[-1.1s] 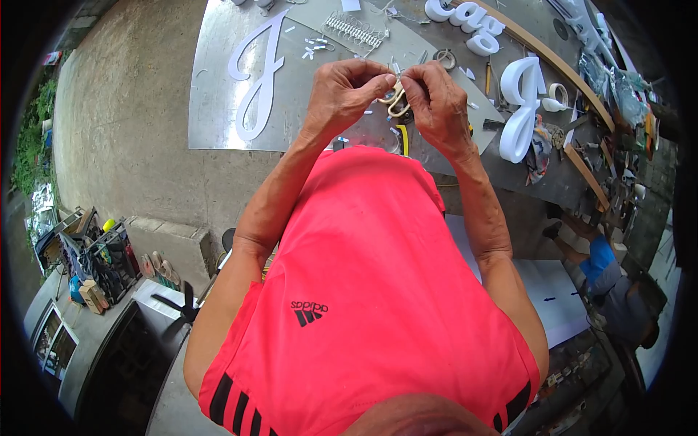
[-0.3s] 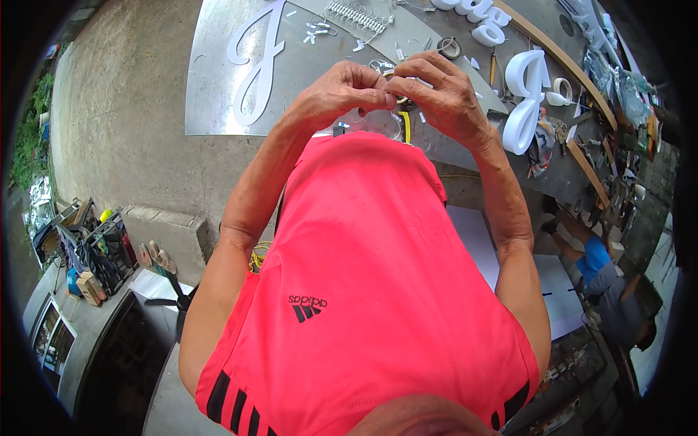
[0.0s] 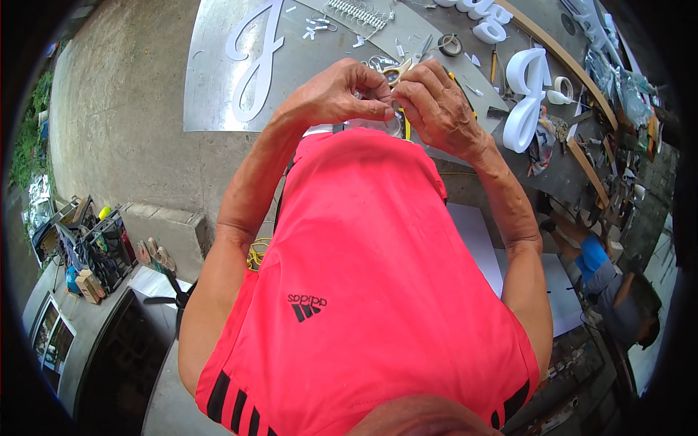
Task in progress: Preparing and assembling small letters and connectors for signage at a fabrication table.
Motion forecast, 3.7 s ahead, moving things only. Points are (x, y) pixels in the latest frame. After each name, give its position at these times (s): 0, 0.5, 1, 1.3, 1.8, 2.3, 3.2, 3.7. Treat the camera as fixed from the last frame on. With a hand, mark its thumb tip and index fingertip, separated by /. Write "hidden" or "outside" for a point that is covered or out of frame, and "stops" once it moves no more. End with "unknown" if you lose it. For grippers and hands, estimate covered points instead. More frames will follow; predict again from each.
short thin white wire: (393, 107) (398, 94) (390, 104) (390, 118) (391, 132) (482, 112) (453, 102) (451, 104)
left hand: (393, 115)/(382, 113) (395, 101)/(391, 96) (385, 103)/(382, 109) (383, 118)/(382, 123) (388, 130)/(388, 128) (297, 44)/(300, 39) (328, 79)/(327, 60) (329, 78)/(327, 63)
right hand: (402, 100)/(401, 93) (403, 97)/(408, 89) (402, 110)/(397, 91) (396, 122)/(392, 110) (400, 132)/(402, 124) (487, 117)/(489, 113) (467, 105)/(467, 102) (464, 106)/(464, 102)

